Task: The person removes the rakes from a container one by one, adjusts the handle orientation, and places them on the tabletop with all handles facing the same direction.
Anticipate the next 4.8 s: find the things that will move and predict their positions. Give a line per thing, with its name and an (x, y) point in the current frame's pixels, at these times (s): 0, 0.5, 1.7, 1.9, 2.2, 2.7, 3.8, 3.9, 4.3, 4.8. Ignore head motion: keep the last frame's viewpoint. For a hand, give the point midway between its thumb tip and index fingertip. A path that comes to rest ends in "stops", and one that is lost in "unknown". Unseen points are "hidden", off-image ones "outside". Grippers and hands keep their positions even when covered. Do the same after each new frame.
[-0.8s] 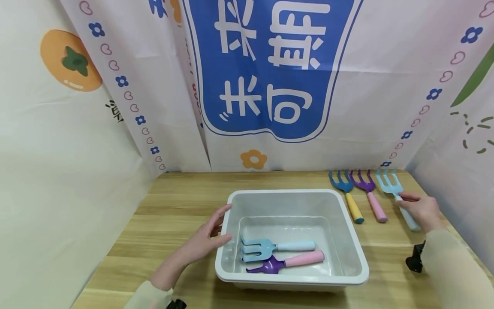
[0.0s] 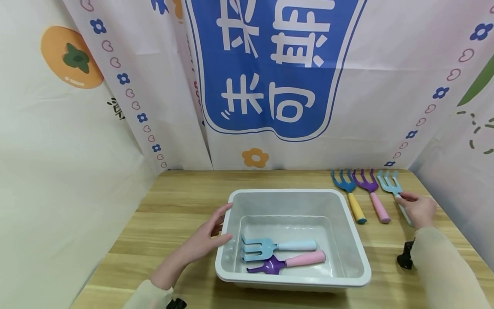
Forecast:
right hand: (391, 195) (390, 189) (312, 182) (296, 190) (285, 209) (285, 235) (293, 244) (291, 242) (287, 240) (290, 243)

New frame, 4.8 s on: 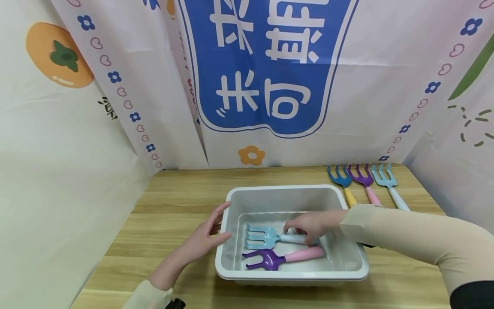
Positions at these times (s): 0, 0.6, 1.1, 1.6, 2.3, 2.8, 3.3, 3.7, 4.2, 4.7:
light blue toy rake: (282, 238) (284, 236) (285, 235) (284, 225) (297, 202) (327, 188) (375, 176) (399, 184) (400, 201) (393, 225)
right hand: (288, 239) (289, 235) (289, 236) (289, 225) (304, 205) (333, 195) (379, 187) (398, 193) (395, 210) (388, 233)

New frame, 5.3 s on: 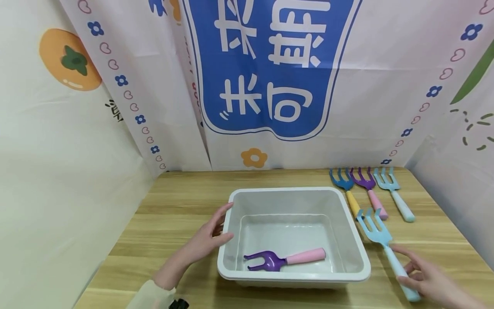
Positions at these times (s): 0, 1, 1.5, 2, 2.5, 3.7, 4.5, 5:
light blue toy rake: (388, 251) (377, 259) stops
purple rake with pink handle: (286, 261) (286, 261) (286, 261) (286, 261) (286, 261) (286, 261) (287, 260) (289, 248)
right hand: (386, 262) (373, 267) (372, 244) (347, 201) (299, 202) (289, 251) (295, 250) (296, 244)

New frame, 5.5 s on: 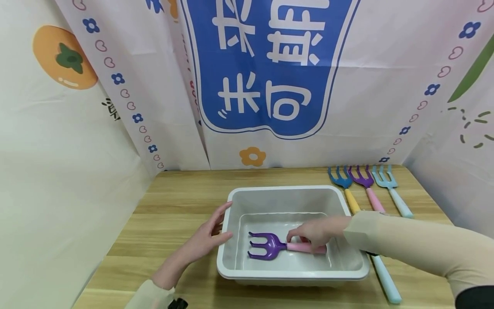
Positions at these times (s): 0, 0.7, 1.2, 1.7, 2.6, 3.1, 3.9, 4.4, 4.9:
purple rake with pink handle: (287, 246) (287, 246) (289, 232) (290, 219) (327, 195) (362, 191) (403, 235) (415, 255) (413, 257)
right hand: (294, 245) (295, 245) (296, 233) (295, 221) (334, 203) (365, 201) (404, 246) (417, 266) unknown

